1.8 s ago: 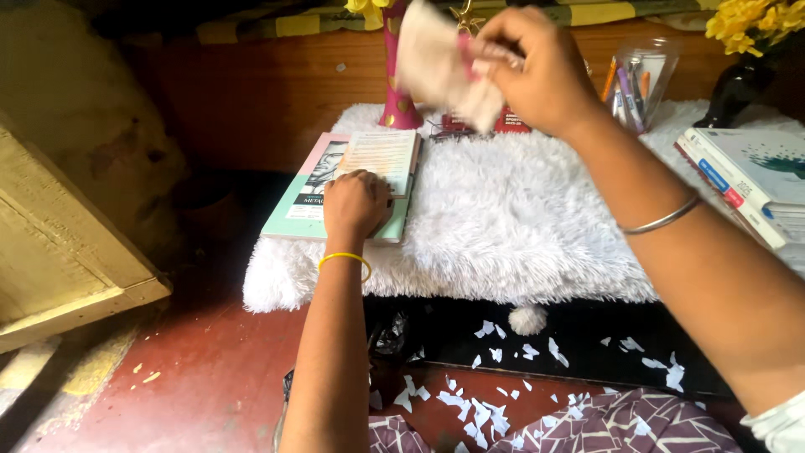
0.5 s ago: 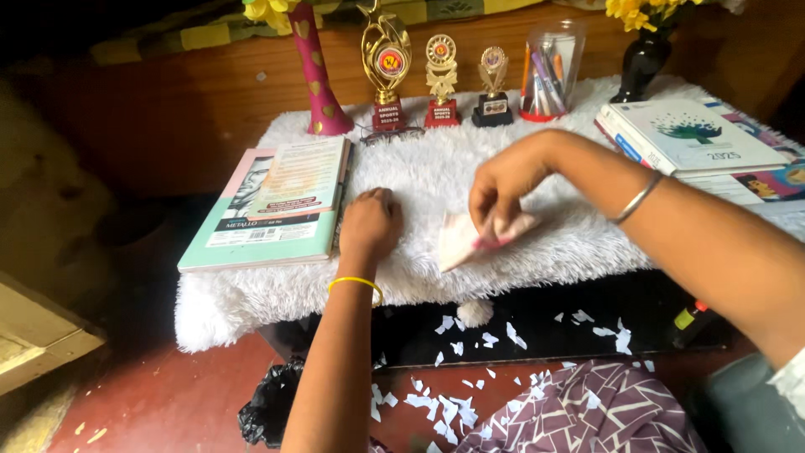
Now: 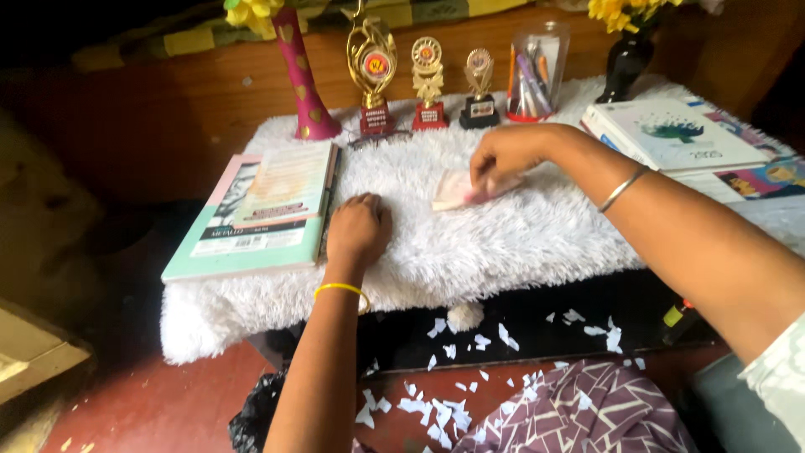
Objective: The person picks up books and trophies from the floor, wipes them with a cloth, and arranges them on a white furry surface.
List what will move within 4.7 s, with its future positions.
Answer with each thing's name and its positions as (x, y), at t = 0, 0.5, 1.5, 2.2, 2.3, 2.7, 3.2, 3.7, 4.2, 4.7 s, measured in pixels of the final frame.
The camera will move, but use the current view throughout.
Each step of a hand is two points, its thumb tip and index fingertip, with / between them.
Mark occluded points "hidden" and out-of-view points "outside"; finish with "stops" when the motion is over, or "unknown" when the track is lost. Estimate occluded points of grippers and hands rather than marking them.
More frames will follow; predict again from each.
cream cloth with pink pattern: (470, 190) (474, 180) (444, 155) stops
round brown-framed eyeglasses: (380, 140) (380, 140) (380, 140) (375, 138) (374, 137) (372, 133) (295, 149) (302, 159) stops
left hand: (385, 207)/(378, 203) (385, 207)/(376, 196) (384, 163)/(380, 165) (377, 159)/(371, 155) (377, 159)/(370, 154) (379, 159)/(372, 154) (389, 152)/(375, 136) (394, 154)/(383, 144) (380, 160)/(374, 157) (380, 159)/(374, 156)
right hand: (496, 176)/(479, 177) (494, 140)/(477, 141) (424, 131)/(430, 128) (395, 141)/(396, 128) (393, 141)/(396, 129) (395, 139)/(398, 129) (318, 149)/(319, 138) (329, 131)/(331, 127) (391, 135)/(393, 120) (381, 141)/(392, 136)

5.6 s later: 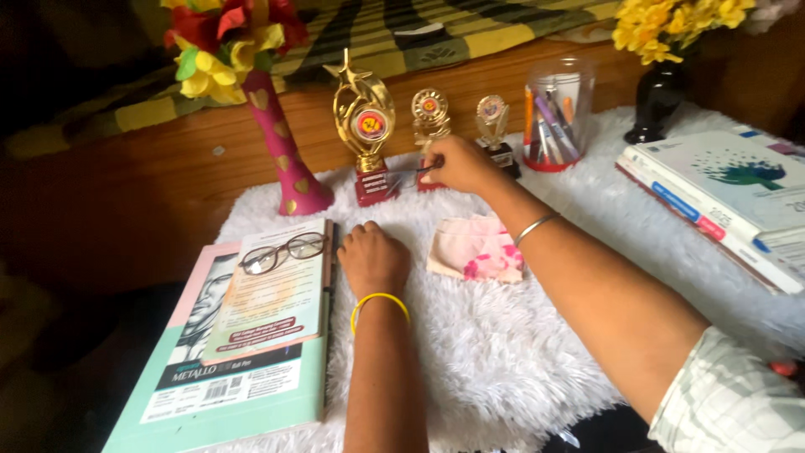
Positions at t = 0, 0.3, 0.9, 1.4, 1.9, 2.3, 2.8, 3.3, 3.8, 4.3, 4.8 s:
thin dark blue-framed eyeglasses: (409, 174) (455, 160) (459, 173) stops
left hand: (385, 239)/(373, 233) (401, 226)/(387, 221) (400, 233)/(391, 233) stops
right hand: (427, 180)/(431, 167) (468, 171)/(473, 158) (474, 182)/(478, 169) (487, 153)/(518, 134) (481, 158)/(507, 147) (479, 152)/(511, 137) (438, 149)/(454, 114) (418, 155)/(454, 118) (446, 153)/(451, 134) (445, 134)/(446, 124) (449, 131)/(445, 121)

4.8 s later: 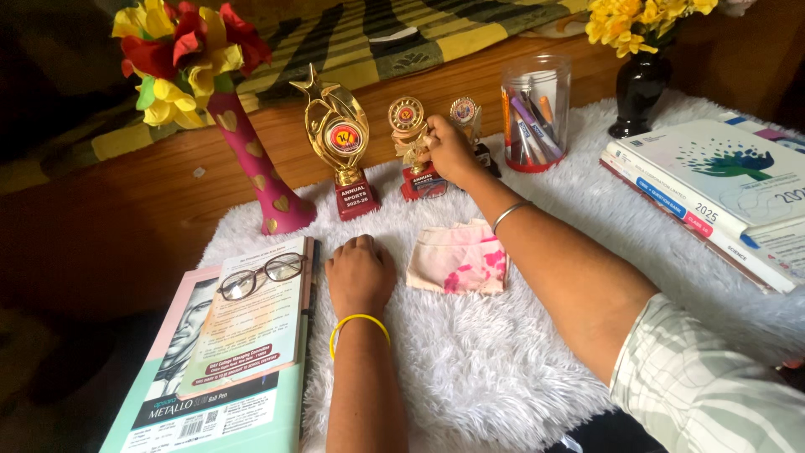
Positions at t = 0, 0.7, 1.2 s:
left hand: (380, 249)/(371, 248) (379, 249)/(371, 247) (385, 300)/(368, 285)
right hand: (428, 138)/(423, 127) (423, 170)/(423, 165) (493, 303)/(476, 281)

